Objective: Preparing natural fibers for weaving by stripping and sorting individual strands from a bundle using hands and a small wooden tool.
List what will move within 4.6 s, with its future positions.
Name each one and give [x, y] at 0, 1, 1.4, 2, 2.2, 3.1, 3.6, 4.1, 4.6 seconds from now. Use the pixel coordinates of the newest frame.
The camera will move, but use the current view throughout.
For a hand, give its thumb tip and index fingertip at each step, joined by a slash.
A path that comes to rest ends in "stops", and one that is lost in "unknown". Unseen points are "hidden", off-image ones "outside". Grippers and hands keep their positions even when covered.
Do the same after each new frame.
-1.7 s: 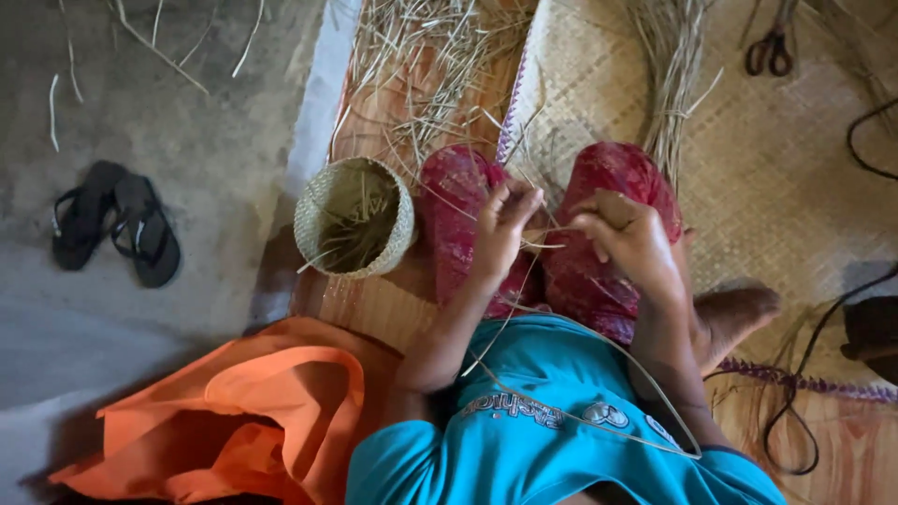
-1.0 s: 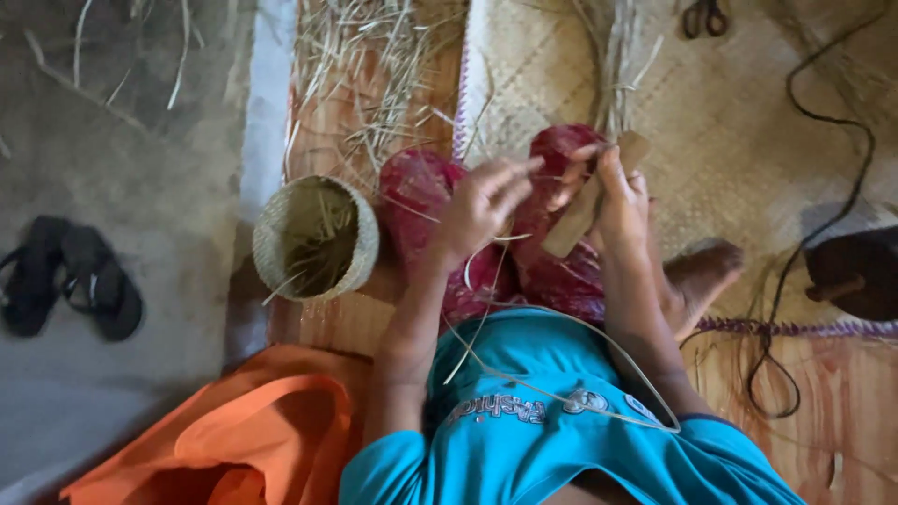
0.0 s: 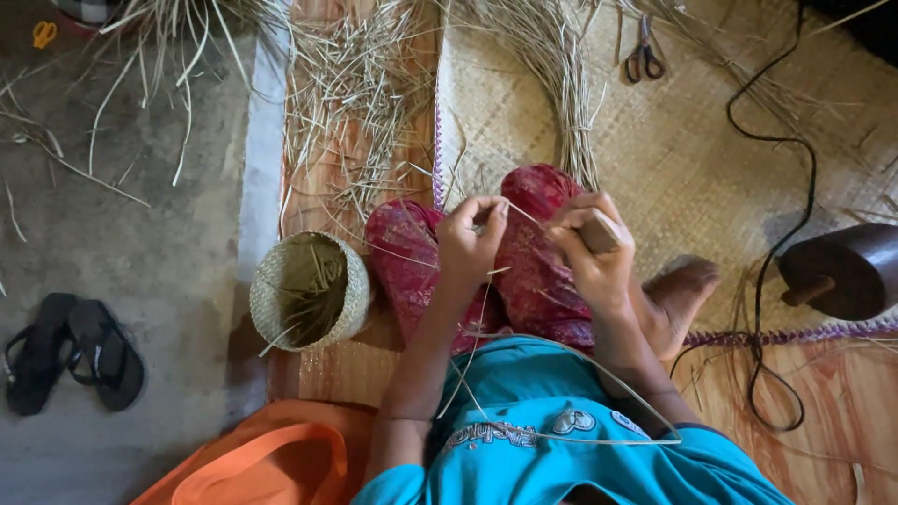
flat wooden scraping tool: [596, 233] [539, 239] [529, 210] hidden hidden [544, 233] [543, 205] [556, 190] [557, 191]
long dried fiber strand: [575, 439] [548, 453] [542, 466] [507, 490] [485, 497] [505, 469] [505, 478] [501, 482] [528, 430]
left hand: [503, 208]/[507, 205] [497, 210]/[491, 209] [504, 231]/[499, 227] [509, 250]/[505, 251] [498, 271]/[494, 272] [516, 245]/[511, 246] [552, 292]/[546, 302] [502, 355]/[501, 363] [524, 252]/[518, 258]
right hand: [548, 227]/[561, 231] [547, 211]/[517, 200] [504, 201]/[519, 208] [519, 173]/[527, 179] [540, 155]/[549, 160] [512, 217]/[523, 224] [525, 178]/[533, 191] [559, 148]/[556, 160] [532, 232]/[530, 236]

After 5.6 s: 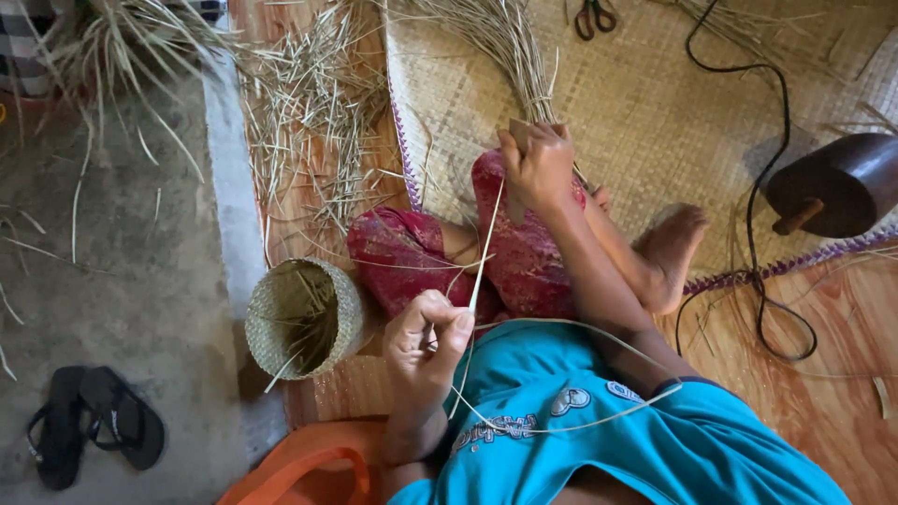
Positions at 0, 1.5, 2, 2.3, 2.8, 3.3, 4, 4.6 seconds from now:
flat wooden scraping tool: [519, 168] [504, 225] [533, 220] [563, 215] [665, 203] [512, 205] [546, 163] [540, 142]
long dried fiber strand: [498, 428] [507, 382] [492, 373] [459, 379] [458, 364] [462, 405] [466, 346] [441, 235]
left hand: [471, 323]/[466, 328] [467, 216]/[467, 218] [426, 219]/[426, 222] [398, 219]/[398, 221] [369, 218]/[368, 216] [466, 215]/[465, 211] [441, 215]/[444, 213] [442, 230]/[443, 226]
right hand: [506, 136]/[511, 150] [482, 194]/[487, 223] [513, 182]/[513, 207] [538, 164]/[537, 194] [689, 197]/[657, 189] [472, 207]/[512, 225] [514, 166]/[513, 167] [516, 98]/[516, 147]

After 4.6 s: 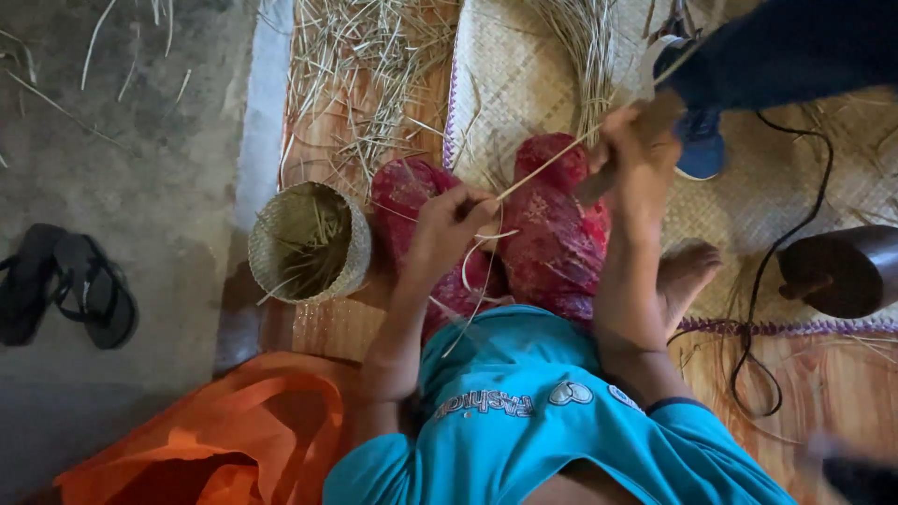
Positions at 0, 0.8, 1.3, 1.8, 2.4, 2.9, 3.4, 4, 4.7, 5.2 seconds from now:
flat wooden scraping tool: [629, 147] [542, 200] [671, 141] [572, 199] [547, 166] [595, 153] [524, 204] [549, 179] [577, 204] [580, 246]
long dried fiber strand: [494, 210] [486, 295] [531, 188] [535, 202] [533, 212] [518, 215] [644, 180] [567, 243] [544, 307] [537, 340]
left hand: [496, 206]/[496, 203] [513, 199]/[508, 195] [505, 207]/[500, 204] [516, 213]/[517, 209] [523, 231]/[519, 241] [425, 274]/[413, 284] [527, 224]/[515, 211] [556, 274]/[545, 282] [525, 283]/[526, 287] [517, 226]/[520, 245]
right hand: [620, 96]/[601, 146] [543, 172]/[527, 184] [688, 101]/[690, 99] [556, 173]/[552, 174] [520, 155]/[538, 159] [584, 117]/[593, 158] [512, 187]/[534, 202] [522, 177]/[538, 182] [548, 179]/[566, 204] [543, 233]/[545, 230]

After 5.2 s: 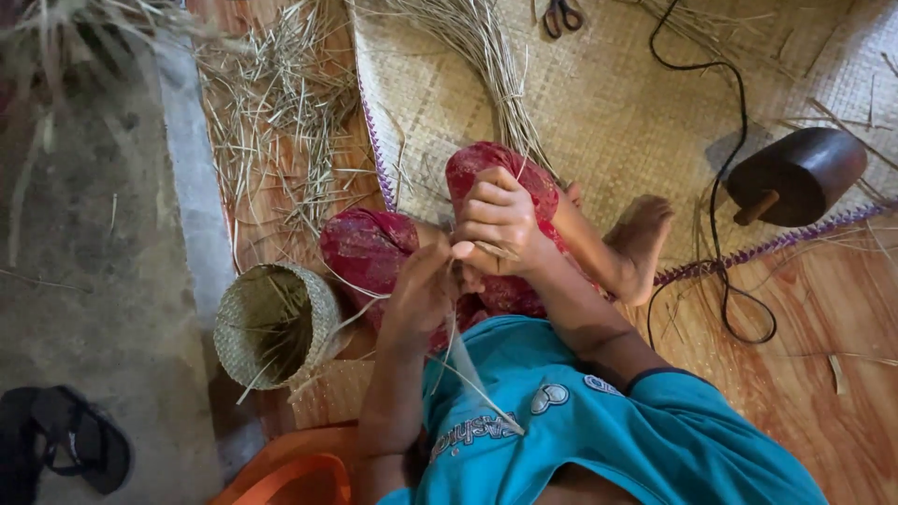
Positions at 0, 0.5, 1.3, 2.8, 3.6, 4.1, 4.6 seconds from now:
flat wooden scraping tool: [491, 248] [507, 192] [524, 133] [486, 160] [436, 187] [434, 210] [442, 226]
long dried fiber strand: [466, 358] [486, 338] [500, 320] [288, 300] outside stops
pale split fiber strands: [450, 339] [450, 339] [450, 339] [450, 339] [380, 304] [390, 224] [385, 234]
left hand: [442, 242]/[452, 258] [473, 236]/[475, 257] [509, 411]/[497, 405] [161, 269]/[121, 296] [399, 191]/[412, 205] [411, 210]/[412, 212] [400, 214]/[403, 226]
right hand: [447, 251]/[459, 242] [465, 204]/[474, 214] [518, 100]/[510, 129] [465, 134]/[468, 137] [433, 157]/[429, 177] [423, 198]/[426, 206] [429, 203]/[442, 231]

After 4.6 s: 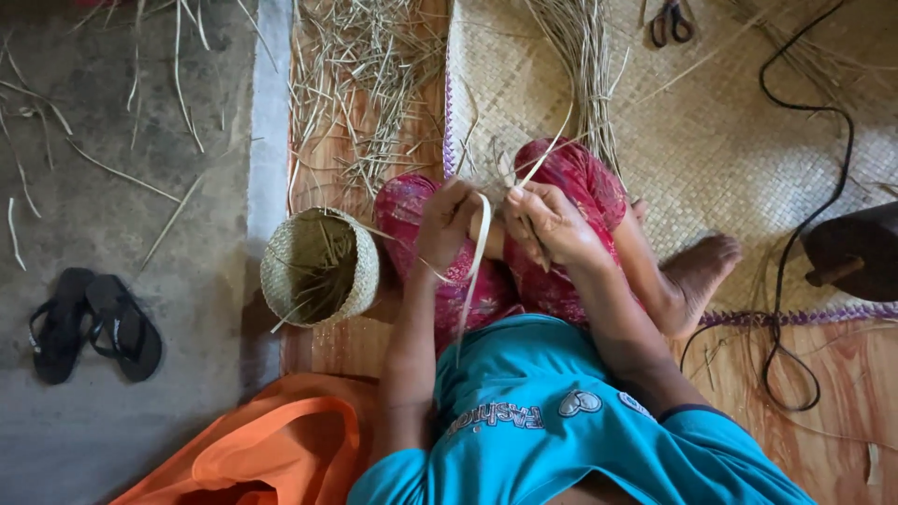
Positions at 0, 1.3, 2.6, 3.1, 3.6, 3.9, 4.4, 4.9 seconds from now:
flat wooden scraping tool: [522, 213] [519, 206] [517, 190] [503, 209] [529, 207] [561, 200] [512, 194] [506, 200]
pale split fiber strands: [487, 203] [454, 229] [450, 197] [442, 205] [449, 187] [444, 175] [468, 197] [459, 201]
left hand: [481, 192]/[480, 204] [508, 208]/[504, 189] [482, 199]/[487, 181] [482, 188]/[479, 193] [458, 188]/[459, 190] [426, 178]/[425, 178] [497, 204]/[495, 189] [488, 179]/[484, 189]
right hand: [516, 186]/[520, 218] [507, 175]/[510, 203] [518, 159]/[509, 180] [494, 175]/[498, 200] [522, 170]/[524, 202] [555, 163]/[552, 198] [506, 176]/[508, 197] [498, 176]/[500, 197]

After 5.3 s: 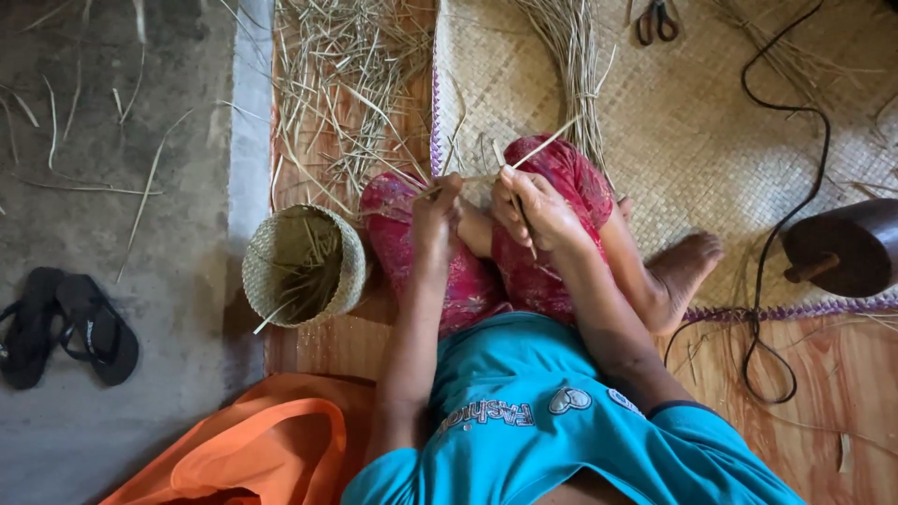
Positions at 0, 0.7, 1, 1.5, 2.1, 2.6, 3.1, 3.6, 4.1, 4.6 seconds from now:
flat wooden scraping tool: [516, 201] [553, 179] [565, 188] [727, 175] [499, 187] [506, 193] [512, 192] [549, 170] [563, 166] [588, 155]
pale split fiber strands: [438, 187] [417, 176] [405, 178] [357, 205] [420, 194] [432, 196] [439, 201] [445, 207] [409, 235] [324, 222]
left hand: [457, 171]/[453, 193] [414, 172]/[407, 183] [411, 169]/[405, 179] [376, 180]/[382, 187] [456, 175]/[453, 190] [466, 176]/[467, 185] [478, 178]/[478, 188] [489, 189]/[477, 190] [461, 216]/[453, 221] [314, 237]/[320, 256]
right hand: [508, 167]/[510, 198] [553, 152]/[549, 184] [569, 152]/[562, 185] [728, 189]/[710, 211] [466, 194]/[468, 190] [484, 171]/[486, 184] [496, 171]/[489, 168] [542, 149]/[533, 143] [558, 144]/[550, 137] [595, 125]/[567, 139]

